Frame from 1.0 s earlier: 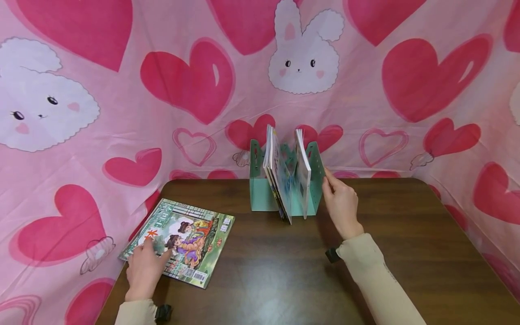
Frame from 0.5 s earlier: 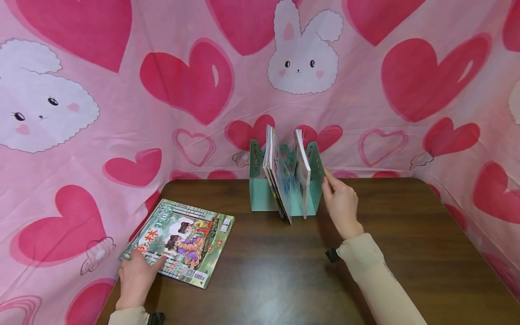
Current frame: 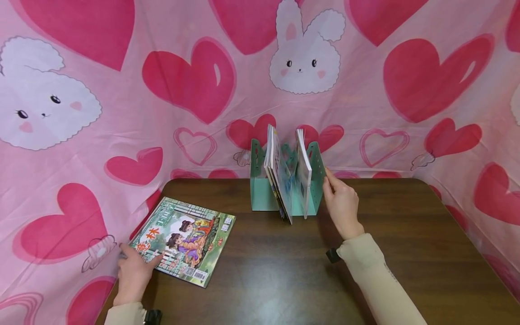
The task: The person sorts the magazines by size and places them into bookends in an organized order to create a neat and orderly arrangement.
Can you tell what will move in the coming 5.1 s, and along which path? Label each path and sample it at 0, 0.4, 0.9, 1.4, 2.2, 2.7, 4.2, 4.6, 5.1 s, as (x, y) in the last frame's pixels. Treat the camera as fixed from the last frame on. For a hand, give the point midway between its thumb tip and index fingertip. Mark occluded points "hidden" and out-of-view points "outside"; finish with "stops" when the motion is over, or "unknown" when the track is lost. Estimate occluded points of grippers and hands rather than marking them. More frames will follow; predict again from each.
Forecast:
green illustrated magazine stack: (181, 239) (185, 239) (186, 238) (186, 237) (191, 231) (191, 230) (199, 201) (206, 203) (220, 205)
left hand: (136, 254) (135, 251) (137, 251) (149, 247) (162, 239) (161, 237) (184, 222) (192, 226) (203, 231)

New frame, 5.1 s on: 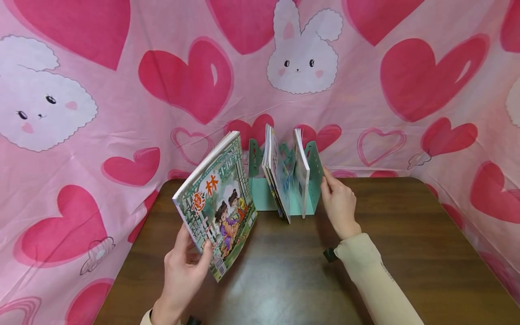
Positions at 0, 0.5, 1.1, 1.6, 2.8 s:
green illustrated magazine stack: (218, 205) (235, 196) (245, 180) (245, 168) (251, 162)
left hand: (202, 231) (219, 220) (233, 199) (237, 185) (247, 186)

